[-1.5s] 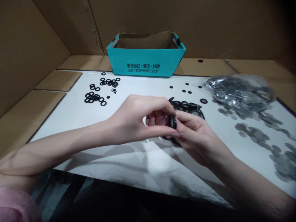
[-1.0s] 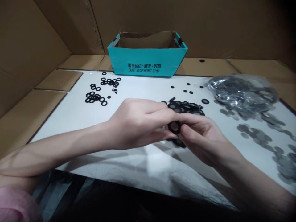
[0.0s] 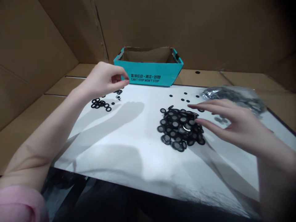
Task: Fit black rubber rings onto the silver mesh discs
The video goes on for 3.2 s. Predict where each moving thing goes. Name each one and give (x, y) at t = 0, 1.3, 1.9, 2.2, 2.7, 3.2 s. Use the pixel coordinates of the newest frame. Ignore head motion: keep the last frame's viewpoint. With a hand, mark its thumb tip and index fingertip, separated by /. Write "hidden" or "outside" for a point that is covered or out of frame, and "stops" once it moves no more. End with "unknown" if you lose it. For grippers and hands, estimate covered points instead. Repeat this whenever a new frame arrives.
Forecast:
black rubber ring: hidden hidden (110, 104) (111, 97) (157, 107) (167, 51)
silver mesh disc: hidden hidden hidden (249, 130) (164, 110) (169, 53)
left hand: (128, 83)/(127, 84) (101, 104)/(102, 101) (111, 103)/(111, 100) (114, 98)/(114, 95) (164, 106)/(154, 111) (176, 49)/(166, 58)
right hand: (198, 119)/(191, 108) (228, 130)/(233, 129) (244, 132)/(243, 130) (245, 128)/(246, 128) (163, 106)/(166, 111) (166, 55)/(175, 67)

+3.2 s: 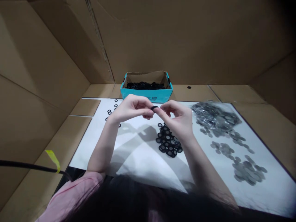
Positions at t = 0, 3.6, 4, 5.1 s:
black rubber ring: (154, 109) (147, 111) (151, 106) (153, 109)
left hand: (157, 115)/(154, 112) (149, 112)/(145, 113) (155, 113)/(149, 109) (154, 110)/(149, 110)
right hand: (154, 109)/(160, 114) (165, 104)/(162, 108) (153, 110)/(154, 115) (153, 106)/(157, 117)

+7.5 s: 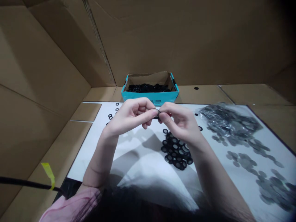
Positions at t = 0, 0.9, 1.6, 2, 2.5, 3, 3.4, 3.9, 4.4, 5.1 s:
black rubber ring: (157, 113) (156, 117) (157, 111) (152, 117) (156, 117) (157, 112) (159, 115) stops
silver mesh disc: (157, 113) (156, 118) (157, 112) (153, 117) (156, 118) (157, 112) (159, 115) stops
left hand: (162, 114)/(155, 117) (159, 117)/(152, 120) (165, 111)/(155, 114) (155, 120)/(150, 119) (159, 120)/(152, 121) (166, 115)/(156, 115) (165, 123)/(155, 118) (163, 115)/(157, 116) (164, 123)/(163, 107) (165, 123)/(163, 112)
right hand: (158, 113)/(161, 123) (158, 116)/(161, 125) (160, 110)/(162, 119) (154, 116)/(158, 123) (157, 116)/(161, 124) (159, 111)/(163, 121) (162, 112)/(164, 123) (163, 110)/(165, 119) (164, 107)/(164, 120) (163, 109)/(162, 121)

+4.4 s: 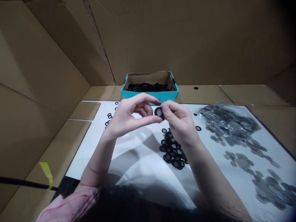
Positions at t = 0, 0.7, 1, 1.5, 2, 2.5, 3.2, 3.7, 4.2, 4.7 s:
black rubber ring: (159, 113) (158, 114) (155, 112) (162, 114) (160, 113) (168, 118) hidden hidden hidden hidden
black rubber ring: hidden hidden hidden hidden hidden hidden (111, 125) (115, 122) (119, 119) (142, 131)
silver mesh disc: hidden hidden hidden hidden hidden hidden hidden hidden (243, 150) (169, 141)
left hand: (162, 123)/(161, 107) (163, 123)/(161, 112) (156, 116)/(154, 114) (167, 125)/(166, 108) (163, 125)/(162, 112) (162, 127)/(162, 107) (116, 123)/(114, 119) unknown
right hand: (163, 106)/(162, 119) (161, 109)/(160, 121) (159, 112)/(157, 120) (164, 107)/(164, 122) (166, 105)/(161, 121) (165, 121)/(162, 116) (226, 147)/(232, 147) (239, 159)/(248, 161) (240, 152)/(249, 155) (171, 141)/(174, 144)

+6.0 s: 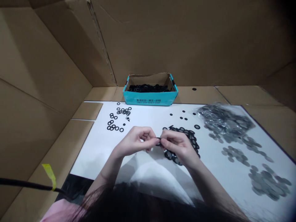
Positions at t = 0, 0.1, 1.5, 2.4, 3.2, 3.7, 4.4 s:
black rubber ring: (158, 141) (158, 141) (156, 137) (161, 128) (157, 134) (158, 133) (157, 131)
silver mesh disc: (158, 142) (158, 142) (157, 138) (161, 129) hidden hidden hidden
left hand: (160, 142)/(153, 144) (160, 142)/(153, 144) (159, 141)/(154, 142) (162, 128)/(159, 129) (159, 137)/(156, 138) (161, 136)/(157, 138) (161, 135)/(155, 136)
right hand: (159, 138)/(163, 148) (159, 138)/(163, 149) (158, 135)/(159, 144) (164, 127)/(164, 138) (159, 131)/(162, 139) (161, 129)/(162, 138) (162, 129)/(162, 138)

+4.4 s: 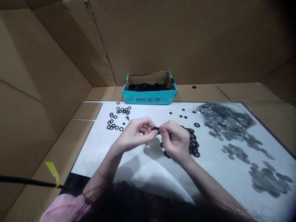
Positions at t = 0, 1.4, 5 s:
left hand: (160, 133)/(154, 134) (161, 134)/(160, 132) (115, 119)/(114, 116)
right hand: (160, 127)/(161, 136) (154, 130)/(155, 133) unknown

